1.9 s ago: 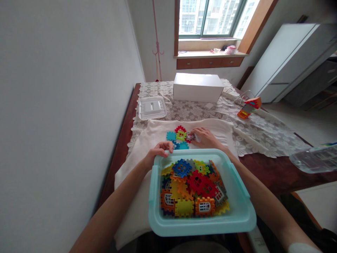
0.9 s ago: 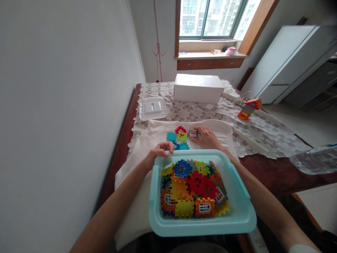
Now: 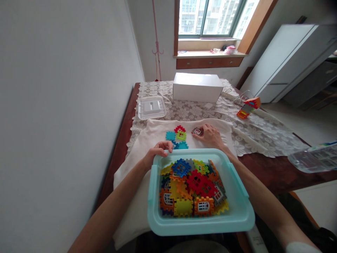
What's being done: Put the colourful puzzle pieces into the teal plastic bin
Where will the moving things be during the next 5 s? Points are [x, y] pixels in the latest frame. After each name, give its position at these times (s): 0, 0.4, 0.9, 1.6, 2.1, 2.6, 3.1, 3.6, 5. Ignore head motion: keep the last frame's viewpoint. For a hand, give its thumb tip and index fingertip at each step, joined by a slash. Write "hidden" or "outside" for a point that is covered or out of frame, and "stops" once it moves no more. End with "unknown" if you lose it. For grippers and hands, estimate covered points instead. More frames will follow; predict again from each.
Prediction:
right hand: [194, 135]/[199, 131] [194, 137]/[193, 131] [194, 136]/[195, 130] [194, 137]/[195, 133] [195, 138]/[192, 130] stops

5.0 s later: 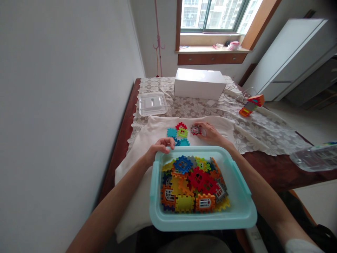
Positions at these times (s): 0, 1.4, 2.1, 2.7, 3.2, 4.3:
grey window puzzle piece: [196, 130] [195, 129] [201, 124] [197, 130] stops
right hand: [198, 134]/[194, 126] [198, 133]/[196, 123] [199, 130]/[202, 115] [194, 135]/[193, 121] [195, 135]/[193, 121] [195, 134]/[192, 124]

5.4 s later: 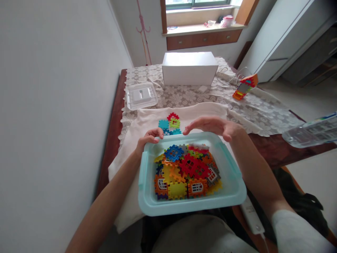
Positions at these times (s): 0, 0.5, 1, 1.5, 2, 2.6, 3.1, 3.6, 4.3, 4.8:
red puzzle piece: [197, 151] [194, 166] stops
lime green puzzle piece: [174, 123] [176, 124] [177, 122] [179, 120] [180, 118] [184, 124] stops
teal puzzle piece: [176, 132] [178, 131] [179, 128] [180, 125] [181, 122] [190, 120] [195, 121] [194, 123] stops
right hand: [229, 139]/[192, 127] [179, 138]/[172, 131] unknown

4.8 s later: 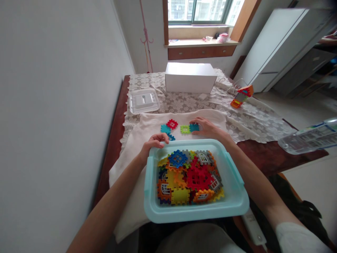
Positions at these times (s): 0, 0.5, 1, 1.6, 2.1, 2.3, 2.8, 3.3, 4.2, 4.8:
lime green puzzle piece: [185, 129] [185, 129] [185, 129] [185, 129] [185, 129] [185, 129] [185, 129] [184, 131] [186, 130] [193, 119]
right hand: [193, 133]/[189, 125] [197, 125]/[195, 124] [194, 129]/[192, 122] [194, 135]/[190, 128] [195, 136]/[191, 130] [194, 136]/[190, 130] [192, 135]/[186, 125] [185, 139]/[177, 127] [184, 135]/[182, 127] [195, 118]/[191, 117]

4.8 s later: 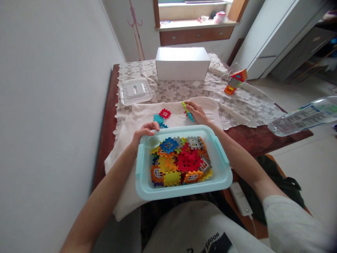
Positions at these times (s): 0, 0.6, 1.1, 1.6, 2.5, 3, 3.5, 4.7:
lime green puzzle piece: [185, 107] [192, 102] [193, 117] [185, 140] [183, 145] stops
teal puzzle piece: [190, 116] [197, 111] [197, 114] [193, 130] [196, 142] stops
red puzzle piece: [165, 114] [165, 114] [165, 114] [165, 114] [164, 115] [170, 119] hidden [189, 114]
blue puzzle piece: [163, 126] [163, 126] [163, 126] [163, 126] [164, 126] [166, 125] hidden [183, 109]
right hand: [186, 106]/[183, 106] [195, 95]/[189, 103] [204, 119]/[186, 112] [187, 152]/[172, 135] [169, 134]/[163, 127] [172, 131]/[166, 127] unknown

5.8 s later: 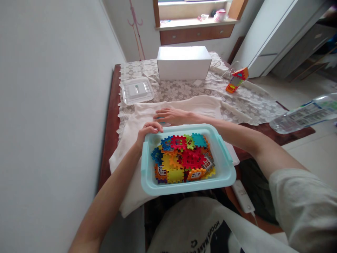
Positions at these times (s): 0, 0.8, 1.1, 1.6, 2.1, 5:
teal plastic bin: [187, 159] [185, 160] [184, 161] [184, 159] [184, 160] [175, 125]
lime green puzzle piece: [189, 142] [188, 142] [188, 142] [189, 140] [189, 141] [175, 113]
teal puzzle piece: [199, 141] [198, 140] [198, 140] [201, 138] [201, 139] [184, 108]
red puzzle piece: [179, 143] [177, 143] [177, 143] [177, 140] [177, 141] [165, 116]
blue puzzle piece: [167, 144] [166, 144] [166, 143] [167, 143] [166, 144] [155, 121]
teal puzzle piece: hidden [184, 119] [199, 122] [197, 152] [197, 153] [185, 117]
left hand: [158, 130]/[157, 133] [157, 131]/[158, 132] [155, 131]/[158, 131] [156, 131]/[169, 117] [166, 134]/[166, 129] [143, 118]/[148, 108]
right hand: [165, 127]/[157, 130] [178, 119]/[177, 120] [211, 121]/[190, 112] [197, 128]/[180, 130] [195, 129]/[178, 124] unknown

